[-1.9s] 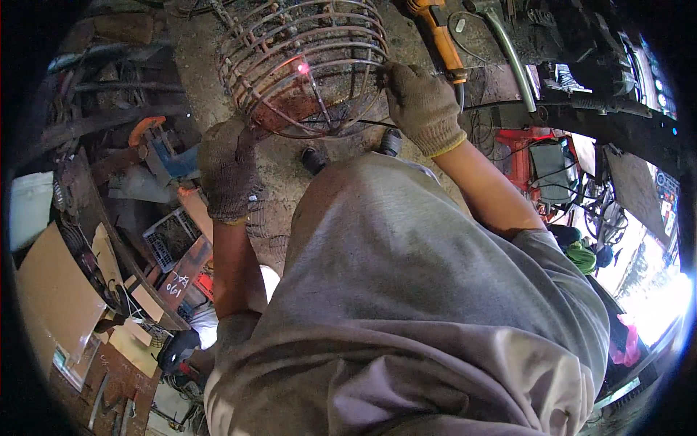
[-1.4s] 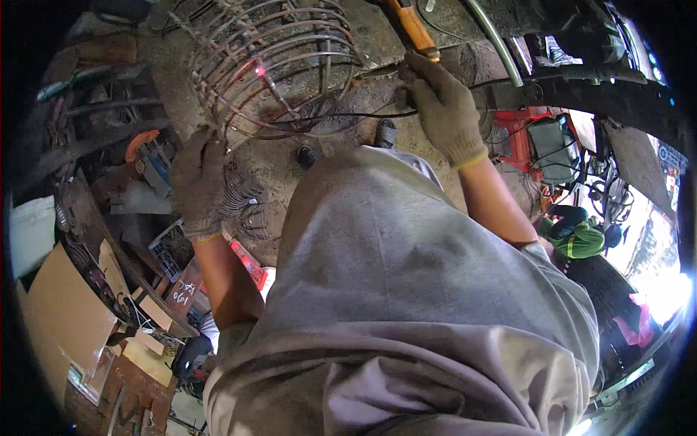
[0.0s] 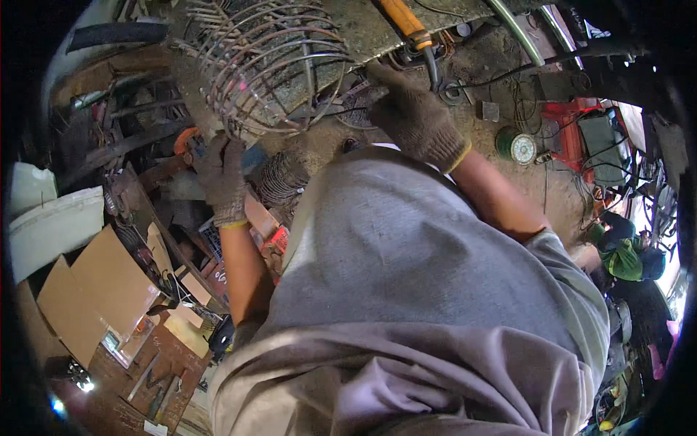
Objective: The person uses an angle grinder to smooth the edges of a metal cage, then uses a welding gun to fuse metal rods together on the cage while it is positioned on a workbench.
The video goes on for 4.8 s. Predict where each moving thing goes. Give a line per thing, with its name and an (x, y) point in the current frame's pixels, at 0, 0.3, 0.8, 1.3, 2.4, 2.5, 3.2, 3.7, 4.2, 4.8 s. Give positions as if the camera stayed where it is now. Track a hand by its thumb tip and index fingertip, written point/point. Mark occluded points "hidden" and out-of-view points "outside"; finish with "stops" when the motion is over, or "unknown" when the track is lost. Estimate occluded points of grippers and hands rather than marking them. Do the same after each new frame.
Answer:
curved metal wire cage: (272, 65) (267, 64) (269, 70) (258, 88) (250, 76) (252, 74) (261, 67) (259, 58) (263, 40) (263, 40)
left hand: (233, 146)/(227, 140) (225, 153)/(218, 147) (237, 147)/(227, 142) (234, 149)/(229, 137) (246, 136)/(242, 128) (247, 135)/(243, 128) (244, 142)/(237, 138) (232, 139)/(228, 134) (213, 143)/(209, 137) (438, 78)/(425, 61)
right hand: (371, 111)/(369, 73) (372, 130)/(370, 96) (359, 99)/(349, 54) (364, 81)/(362, 45) (354, 86)/(371, 50) (354, 86)/(370, 49) (341, 60)/(347, 39) (339, 84)/(354, 49) (571, 52)/(585, 61) (596, 34)/(606, 44)

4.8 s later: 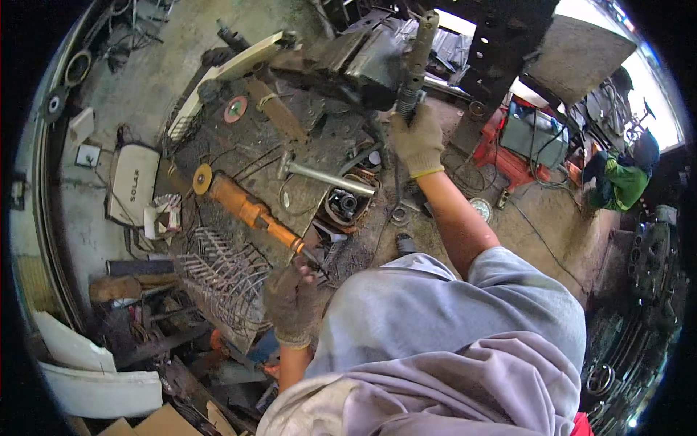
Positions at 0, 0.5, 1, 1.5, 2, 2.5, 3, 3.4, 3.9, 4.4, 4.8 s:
welding electrode holder: (415, 71) (389, 125) (443, 144) (456, 162) (465, 155) (446, 188) (451, 181) (450, 175) (436, 180) (418, 208) (383, 278)
long pale welding electrode: hidden hidden hidden hidden hidden hidden hidden (306, 7) (218, 176) (302, 309) (291, 329)
left hand: (302, 274)/(296, 266) (414, 185)/(400, 172) (442, 216)/(427, 201) (410, 209)/(400, 188) (357, 166)/(351, 161) (286, 47)/(280, 43) (280, 45)/(278, 40) outside (118, 155)/(126, 141) (291, 299)/(297, 281) (294, 339)/(285, 323)
right hand: (392, 114)/(408, 105) (396, 197)/(407, 169) (411, 187)/(434, 150) (443, 188)/(457, 159) (457, 175)/(474, 165) (437, 212)/(455, 188) (445, 205)/(463, 185) (444, 200)/(465, 181) (436, 208)/(450, 179) (416, 247)/(420, 200) (392, 330)/(372, 278)

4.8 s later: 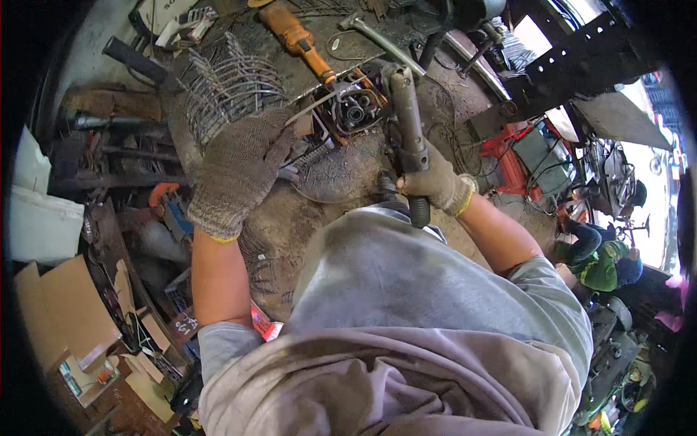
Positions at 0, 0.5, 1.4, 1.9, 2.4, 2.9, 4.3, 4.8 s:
welding electrode holder: (409, 131) (394, 137) (393, 149) (395, 149) (393, 140) (390, 142) (424, 121) (429, 123)
long pale welding electrode: (292, 120) (295, 128) (296, 148) (299, 146) (285, 150) (281, 157) (299, 120) (307, 115)
left hand: (289, 131)/(287, 114) (289, 145)/(288, 120) (291, 164)/(292, 138) (294, 162)/(298, 134) (290, 158)/(281, 128) (277, 166)/(271, 150) (279, 143)/(276, 137) (286, 141)/(290, 142)
right hand: (394, 187)/(390, 135) (383, 202)/(380, 145) (387, 210)/(386, 154) (391, 215)/(387, 150) (387, 202)/(393, 136) (388, 190)/(405, 143) (404, 167)/(403, 149) (401, 165)/(397, 148)

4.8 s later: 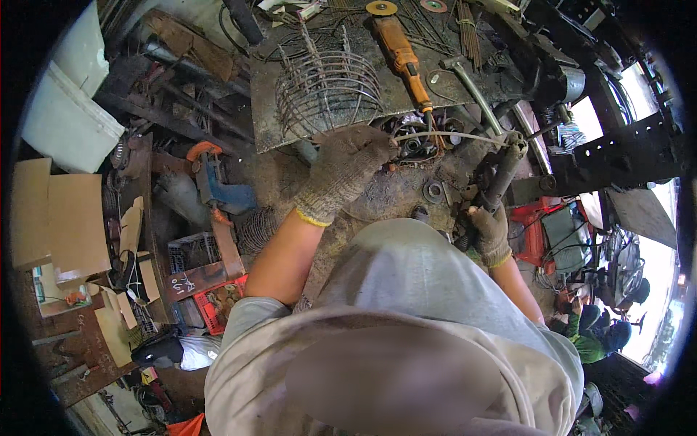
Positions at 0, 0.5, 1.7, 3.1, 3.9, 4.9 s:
welding electrode holder: (501, 178) (517, 184) (547, 108) (547, 84) (557, 84) (557, 86)
long pale welding electrode: (419, 134) (428, 117) (510, 41) (507, 23) (531, 30) (540, 39)
short thin metal rod: hidden hidden hidden hidden (411, 21) (418, 52)
left hand: (396, 149)/(392, 151) (393, 115)/(375, 85) (409, 54)/(378, 30) (442, 51)/(442, 47) (400, 13)/(406, 16) (426, 59)/(420, 56)
right hand: (469, 205)/(468, 190) (489, 209)/(485, 195) (520, 116)/(516, 110) (525, 91)/(524, 88) (533, 90)/(525, 87) (532, 91)/(529, 89)

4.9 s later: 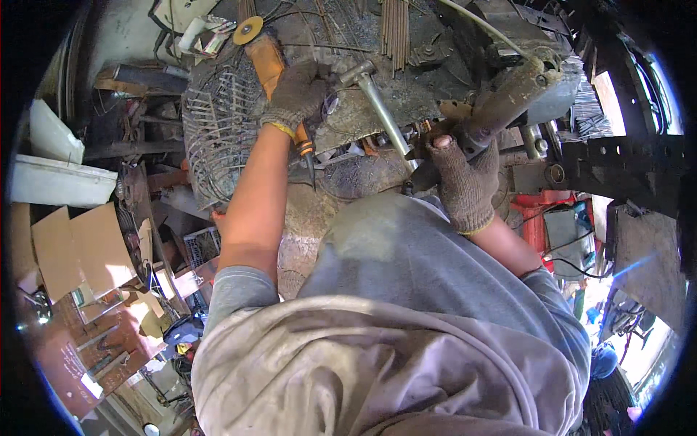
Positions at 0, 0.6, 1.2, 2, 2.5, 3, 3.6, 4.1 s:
welding electrode holder: (503, 107) (491, 85) (474, 73) (450, 89) (396, 121) (391, 150) (356, 97) (187, 256)
long pale welding electrode: (468, 14) (465, 5) outside outside (326, 23) (325, 58) (335, 31) hidden
short thin metal rod: (316, 68) (323, 57) (324, 93) (354, 177) (239, 189) (225, 191) (258, 165) (201, 183)
left hand: (325, 75)/(323, 70) (313, 100)/(309, 93) (312, 150)/(292, 143) (337, 204)/(336, 179) (238, 238)/(236, 225) (226, 227)/(221, 215) (279, 204)/(270, 187) (288, 244)/(266, 224)
right hand: (431, 134)/(445, 116) (418, 119)/(435, 95) (404, 110)/(415, 97) (390, 135)/(400, 106) (352, 152)/(366, 128) (349, 177)/(364, 151) (313, 147)/(328, 119) (223, 280)/(203, 238)

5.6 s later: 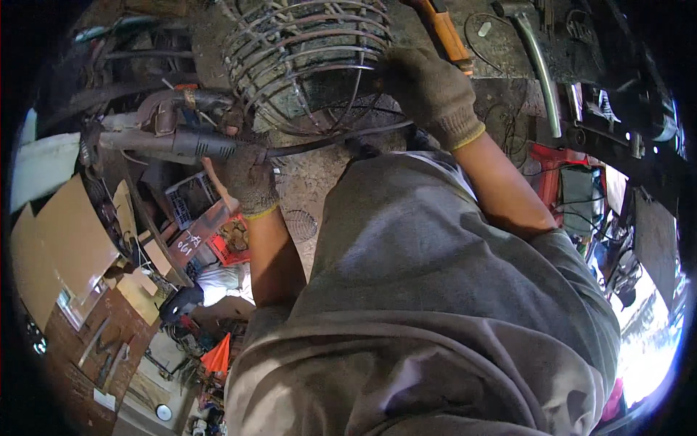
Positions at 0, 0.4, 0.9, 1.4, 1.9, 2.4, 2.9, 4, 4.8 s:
welding electrode holder: (169, 136) (171, 135) (173, 130) (174, 124) (174, 126) (154, 176) (482, 24) (517, 28) (508, 28)
long pale welding electrode: (131, 159) (131, 162) (133, 159) (135, 158) (133, 162) (107, 151) hidden hidden hidden
short thin metal rod: (191, 104) (193, 106) (198, 106) (207, 108) (210, 112) (180, 129) (435, 22) (293, 86) (327, 90)
left hand: (236, 148)/(233, 128) (246, 149)/(233, 136) (247, 147)/(227, 131) (249, 134)/(226, 120) (260, 140)/(244, 129) (229, 185)/(221, 155) (471, 140)/(461, 100) (332, 143)/(309, 119) (345, 148)/(330, 118)
right hand: (385, 78)/(390, 59) (383, 73)/(388, 61) (377, 69)/(390, 59) (376, 73)/(392, 54) (368, 65)/(389, 51) (357, 157)/(367, 96) (458, 72)/(466, 41) (497, 66)/(476, 56) (488, 63)/(465, 50)

